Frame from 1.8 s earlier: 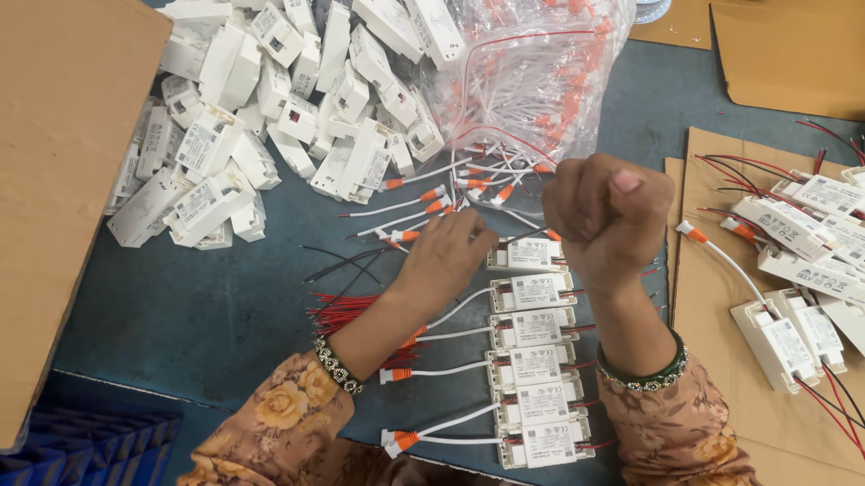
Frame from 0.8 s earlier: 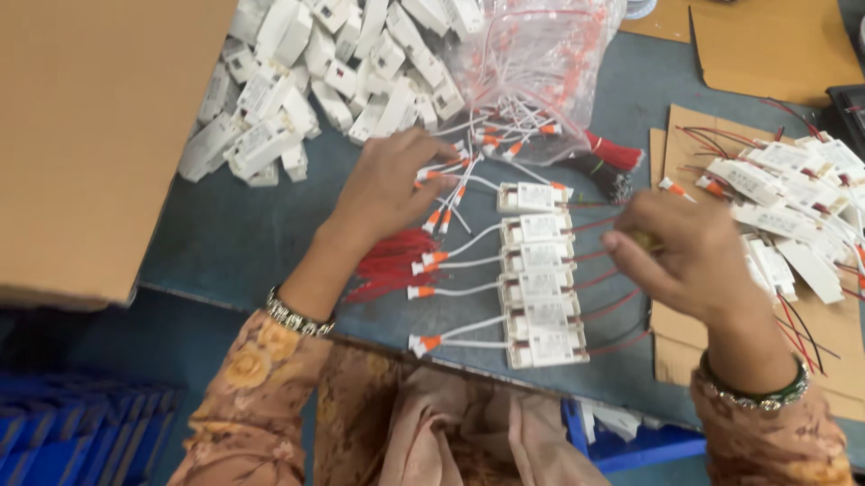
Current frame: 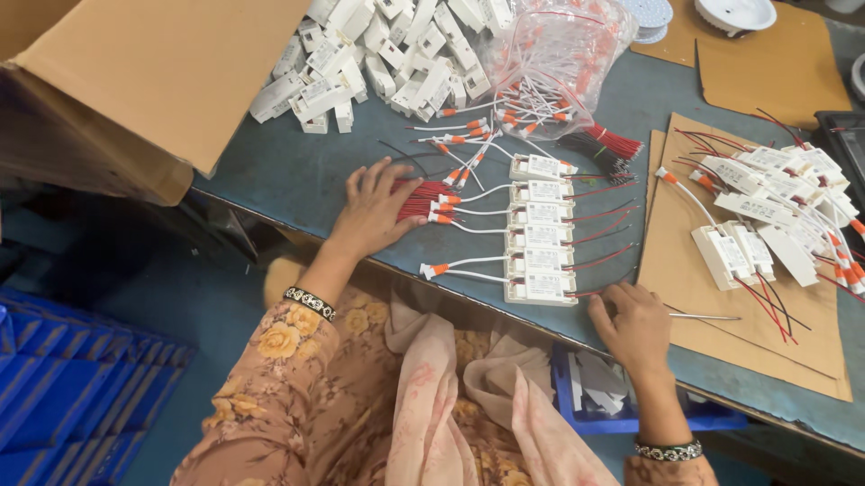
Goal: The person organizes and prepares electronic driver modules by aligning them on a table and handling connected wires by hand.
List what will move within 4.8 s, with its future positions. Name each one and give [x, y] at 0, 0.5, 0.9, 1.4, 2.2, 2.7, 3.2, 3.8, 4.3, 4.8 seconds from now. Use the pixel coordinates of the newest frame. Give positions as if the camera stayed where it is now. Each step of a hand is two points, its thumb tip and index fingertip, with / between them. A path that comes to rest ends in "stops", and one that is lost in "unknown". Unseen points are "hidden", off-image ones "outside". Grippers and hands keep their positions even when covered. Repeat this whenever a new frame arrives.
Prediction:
yellow-handled screwdriver: [672, 315] [673, 315] [674, 315] [677, 309] [652, 298] [633, 280] stops
bunch of wired white driver modules: [541, 232] [541, 232] [541, 232] [541, 232] [541, 232] [541, 232] [537, 222] [533, 220] [595, 173] [763, 34]
left hand: [423, 222]/[418, 182] [420, 219]/[416, 183] [408, 204]/[409, 191] [380, 200]/[385, 177] [475, 287]/[494, 214] [482, 151]/[493, 136] [460, 233]/[453, 179] [418, 234]/[428, 205] [416, 217]/[423, 202] [421, 211]/[422, 198]
right hand: [596, 298]/[607, 305] [596, 298]/[607, 307] [595, 298]/[608, 309] [601, 297]/[614, 304] [607, 300]/[618, 298] [476, 270]/[468, 224] [465, 231]/[466, 169] [458, 212]/[458, 195] [660, 59]/[680, 33] outside

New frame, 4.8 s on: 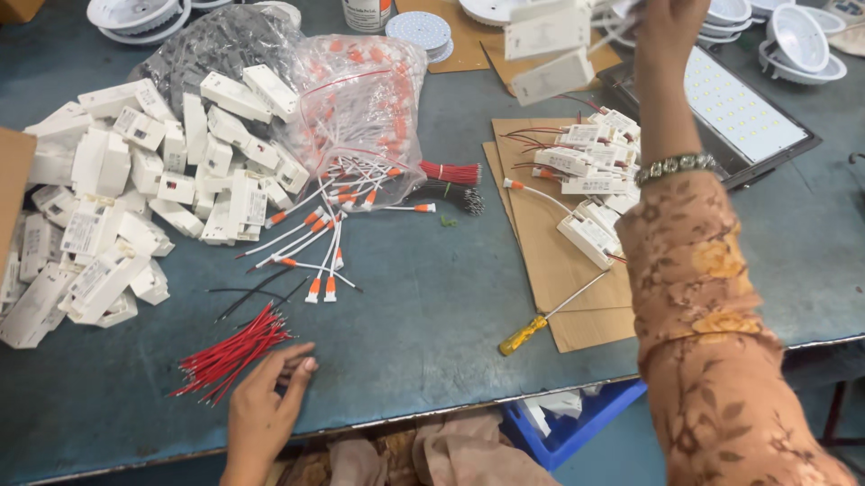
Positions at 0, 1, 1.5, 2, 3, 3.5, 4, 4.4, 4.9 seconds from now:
bunch of wired white driver modules: [551, 47] [562, 145] stops
left hand: [313, 363]/[309, 345] [318, 365]/[315, 350] [305, 416]/[316, 387] [323, 392]/[322, 382] [156, 303]/[43, 255] [179, 309]/[90, 245] [180, 315]/[132, 254] [166, 285]/[115, 240] [467, 332]/[455, 285]
right hand: outside [665, 162]/[669, 164] [557, 397]/[526, 379] [543, 353]/[530, 336] [544, 351]/[537, 343] [547, 354]/[551, 348] [547, 355]/[548, 343] [550, 364]/[550, 350] [549, 370]/[550, 355]

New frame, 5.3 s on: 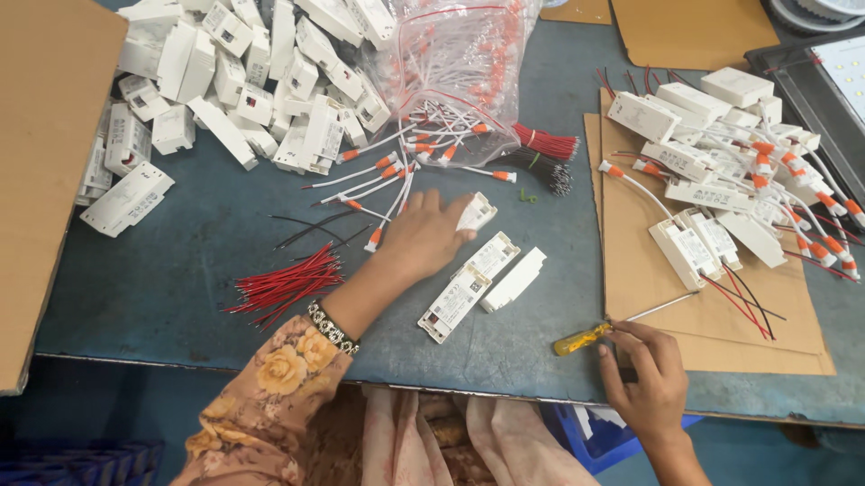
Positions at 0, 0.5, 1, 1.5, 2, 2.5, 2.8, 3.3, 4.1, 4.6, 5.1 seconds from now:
white driver module: [470, 216] [452, 227] [452, 227] [452, 227] [452, 227] [452, 227] [452, 227] [452, 222] [473, 192] stops
white driver module: [492, 258] [492, 258] [492, 258] [492, 258] [492, 258] [492, 258] [492, 258] [462, 248] [476, 216] stops
white driver module: [514, 279] [514, 279] [501, 284] [492, 284] [524, 266] [514, 260] [479, 281] [479, 277] [479, 243] stops
white driver module: [451, 306] [453, 302] [415, 291] [414, 290] [410, 290] [417, 315] [500, 331] [492, 305] [484, 271] stops
white driver module: [319, 134] [319, 134] [319, 134] [319, 134] [319, 134] [319, 134] [319, 134] [319, 134] [332, 119] [496, 323] [487, 305]
left hand: [476, 233]/[467, 190] [454, 325]/[445, 268] [416, 315]/[409, 268] [413, 315]/[407, 268] [411, 314]/[401, 268] [421, 343]/[408, 294] [491, 355]/[491, 317] [498, 346]/[482, 244] [345, 131]/[318, 109] [500, 335]/[480, 294] [468, 290]/[472, 255]
right hand: [604, 345]/[612, 332] [552, 305]/[543, 274] [539, 280]/[507, 267] [512, 290]/[497, 261] [525, 292]/[526, 248] [538, 278]/[524, 253] [517, 295]/[495, 278] [547, 305]/[540, 281] [559, 357]/[561, 349] [557, 369]/[559, 361] [542, 370]/[544, 363]

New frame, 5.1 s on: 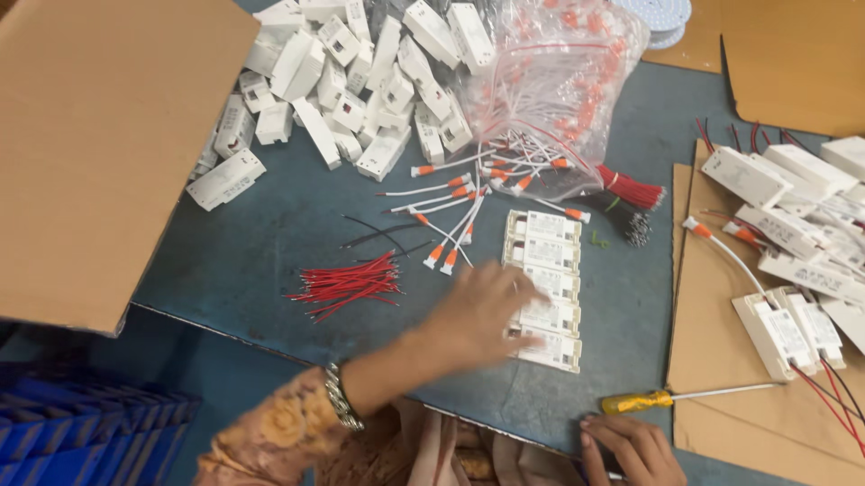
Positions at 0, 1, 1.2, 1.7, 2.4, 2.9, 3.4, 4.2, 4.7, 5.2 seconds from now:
white driver module: hidden [473, 206] [534, 395] [537, 381] [534, 384] [527, 370] [538, 383] [551, 391] stops
white driver module: hidden [458, 212] [525, 423] [506, 429] [454, 321] [572, 209] [580, 211] [305, 57] hidden hidden
left hand: [527, 329]/[538, 294] [489, 269]/[486, 181] [508, 434]/[561, 367] [482, 429]/[497, 393] [441, 337]/[451, 307] [561, 207]/[567, 189] [560, 211]/[567, 197] [322, 75]/[296, 43] [430, 233]/[433, 217] [449, 249]/[454, 233]
right hand: [587, 429]/[591, 422] [593, 425]/[597, 421] [591, 431]/[594, 427] [594, 431]/[598, 424] [541, 420]/[551, 369] [508, 392]/[511, 324] [524, 405]/[528, 336] [617, 407]/[618, 374] stops

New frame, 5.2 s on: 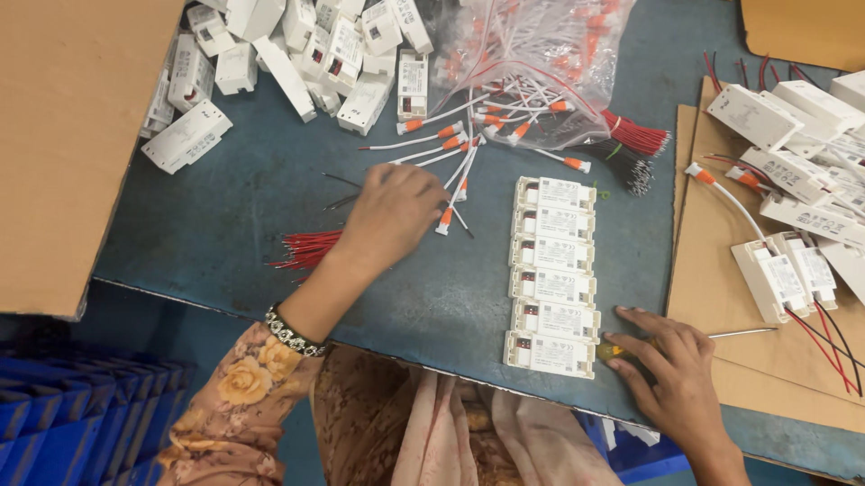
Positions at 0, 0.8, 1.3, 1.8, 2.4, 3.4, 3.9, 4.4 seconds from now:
yellow-handled screwdriver: [683, 339] [619, 378] [612, 393] [578, 407] [580, 399] [580, 414] [594, 402] [591, 400]
white cable with orange connector: [457, 192] [504, 347] [521, 399] [503, 401] [501, 395] [484, 410] [477, 409] [489, 401]
left hand: [436, 214]/[440, 197] [500, 358]/[489, 352] [516, 416]/[506, 396] [510, 398]/[509, 396] [501, 391]/[496, 389] [502, 406]/[495, 397] [499, 404]/[494, 397] [502, 399]/[506, 396]
right hand: [612, 363]/[610, 336] [574, 385]/[565, 375] [559, 389]/[556, 386] [528, 399]/[526, 396] [529, 397]/[525, 385] [524, 404]/[520, 396] [546, 391]/[542, 391] [536, 392]/[530, 389]

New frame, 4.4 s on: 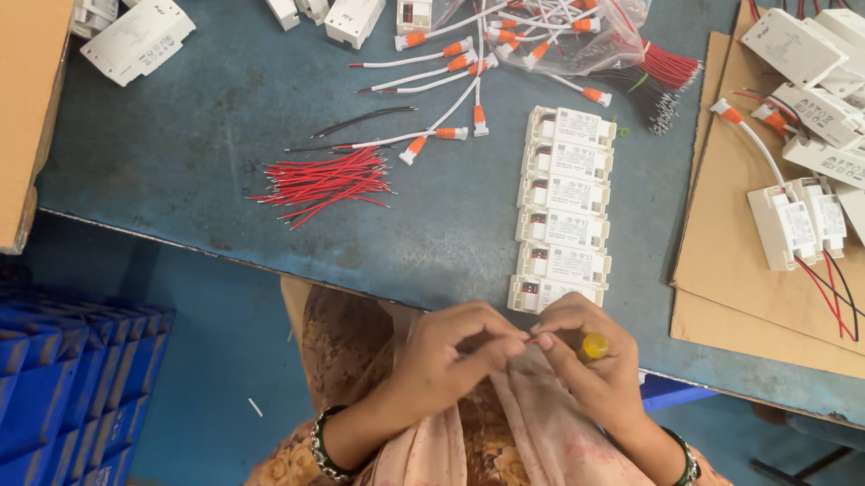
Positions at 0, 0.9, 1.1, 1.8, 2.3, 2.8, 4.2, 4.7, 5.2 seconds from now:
yellow-handled screwdriver: [595, 346] [615, 340] [599, 340] [725, 352] [683, 317] [675, 316] [684, 341] [588, 304] [585, 317]
white cable with orange connector: [493, 344] [488, 333] [486, 332] [458, 298] [455, 296] [454, 291] [454, 290] [462, 295] [467, 296]
left hand: [514, 345]/[517, 342] [530, 336]/[525, 324] [527, 339]/[519, 326] [514, 296]/[506, 288] [514, 297]/[504, 290] [513, 294]/[503, 288] [510, 300]/[507, 291] [522, 307]/[517, 296] [525, 301]/[516, 291]
right hand: [545, 337]/[539, 334] [558, 336]/[555, 328] [548, 337]/[546, 335] outside/[832, 399] outside/[779, 328] outside/[759, 329] outside/[796, 383] [558, 309]/[559, 287] [547, 307]/[546, 289]

